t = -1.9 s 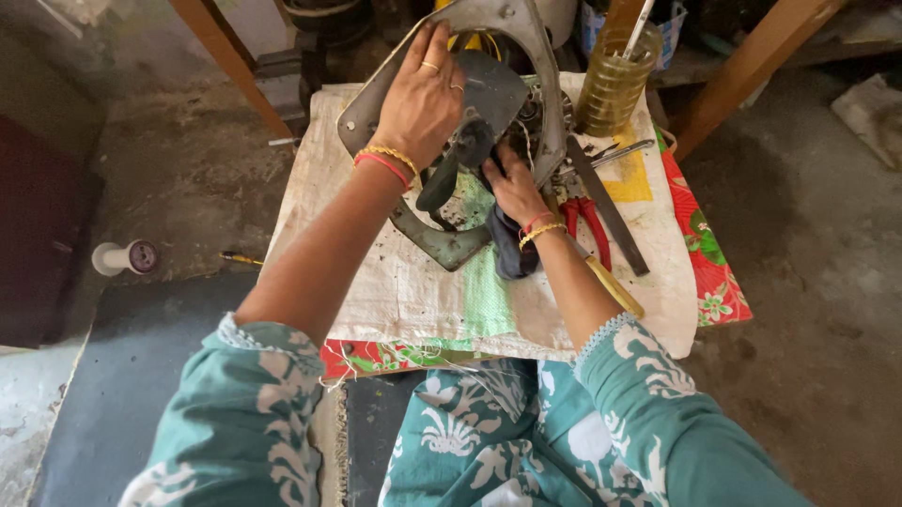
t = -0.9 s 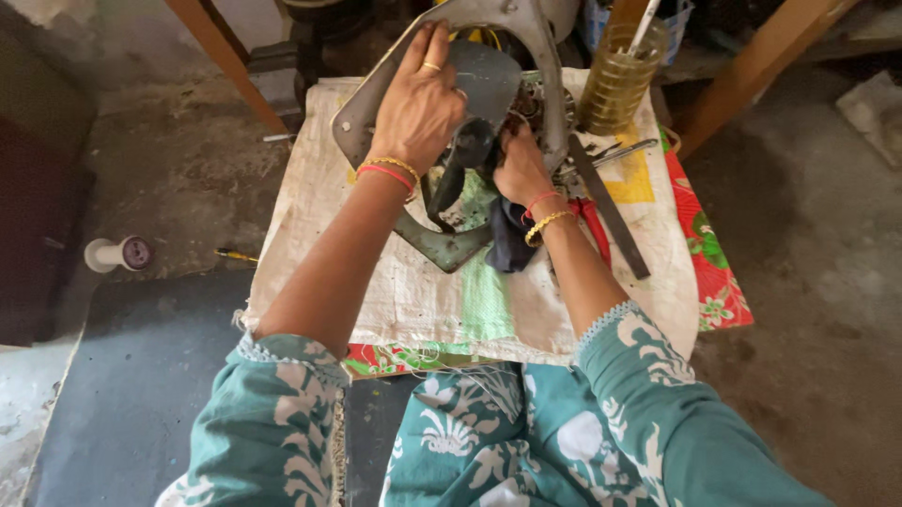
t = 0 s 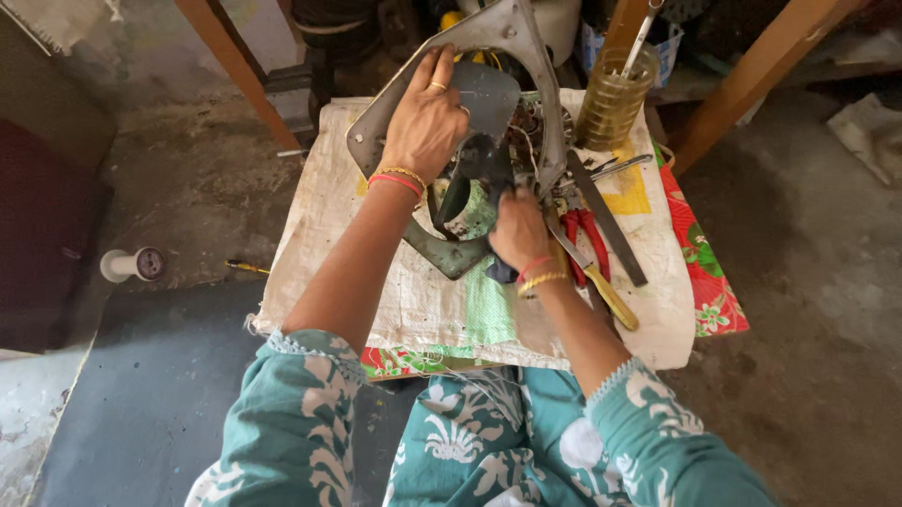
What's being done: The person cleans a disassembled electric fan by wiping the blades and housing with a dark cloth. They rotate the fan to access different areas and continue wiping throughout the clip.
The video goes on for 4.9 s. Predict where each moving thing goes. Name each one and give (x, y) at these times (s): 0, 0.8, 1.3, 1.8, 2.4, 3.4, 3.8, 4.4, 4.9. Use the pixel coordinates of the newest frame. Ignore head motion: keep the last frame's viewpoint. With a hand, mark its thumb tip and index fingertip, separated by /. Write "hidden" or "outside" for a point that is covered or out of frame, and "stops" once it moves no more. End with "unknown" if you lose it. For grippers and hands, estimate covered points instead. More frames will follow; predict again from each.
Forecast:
dark cloth: (499, 232) (520, 246) (493, 223) (498, 251) (491, 243) (494, 250) (552, 215) (537, 241) (546, 281)
right hand: (501, 221)/(504, 200) (502, 189)/(484, 169) (485, 199)/(475, 178) (418, 232)/(408, 204) (476, 268)/(449, 250) (490, 288)/(472, 287) (569, 161)/(575, 131) (555, 208)/(544, 191) (552, 236)/(541, 221)

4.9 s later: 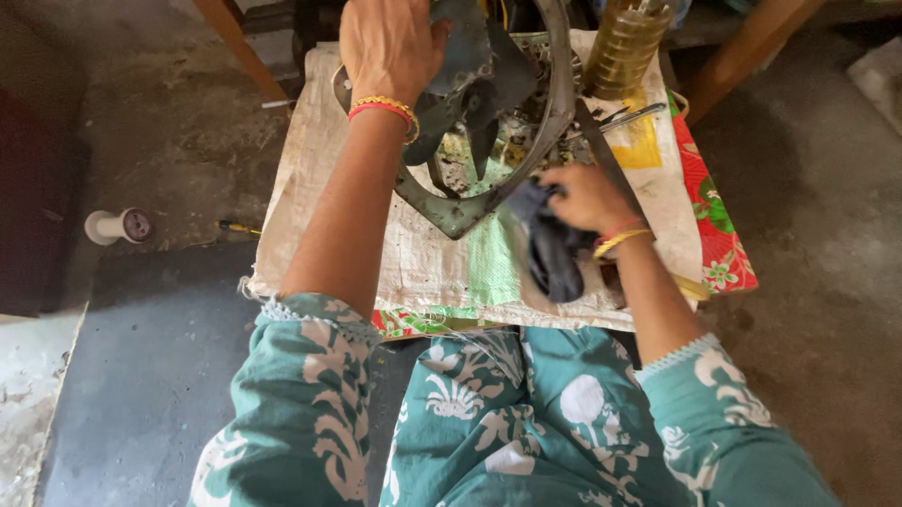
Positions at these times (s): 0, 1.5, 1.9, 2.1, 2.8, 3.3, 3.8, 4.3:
dark cloth: (548, 242) (484, 229) (529, 212) (525, 198) (449, 219) (484, 235) (486, 231) (491, 227)
right hand: (556, 195)/(544, 179) (509, 224)/(499, 214) (539, 185)/(532, 173) (537, 178)/(531, 158) (458, 211)/(453, 198) (408, 221)/(392, 191) (409, 207)/(386, 185) (419, 212)/(390, 197)

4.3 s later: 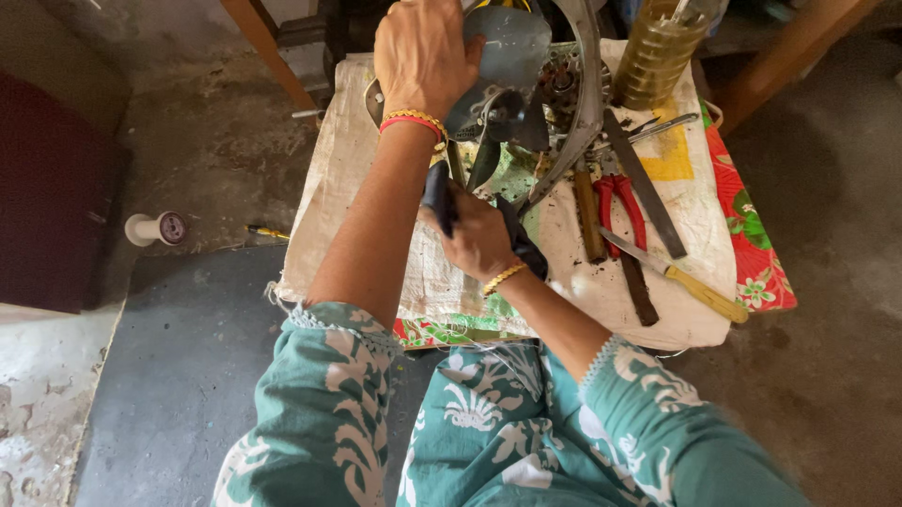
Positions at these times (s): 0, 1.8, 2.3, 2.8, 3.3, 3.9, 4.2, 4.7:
dark cloth: (514, 237) (526, 231) (522, 233) (523, 231) (523, 231) (519, 230) (517, 230) (545, 195)
left hand: (476, 38)/(442, 15) outside outside (519, 2)/outside outside outside (476, 3)/outside (474, 1)/outside
right hand: (442, 221)/(414, 206) (538, 193)/(536, 180) (539, 194)/(537, 181) (538, 192)/(538, 180) (539, 195)/(537, 181) (536, 186)/(541, 166) (518, 170)/(518, 140) (452, 195)/(457, 144)

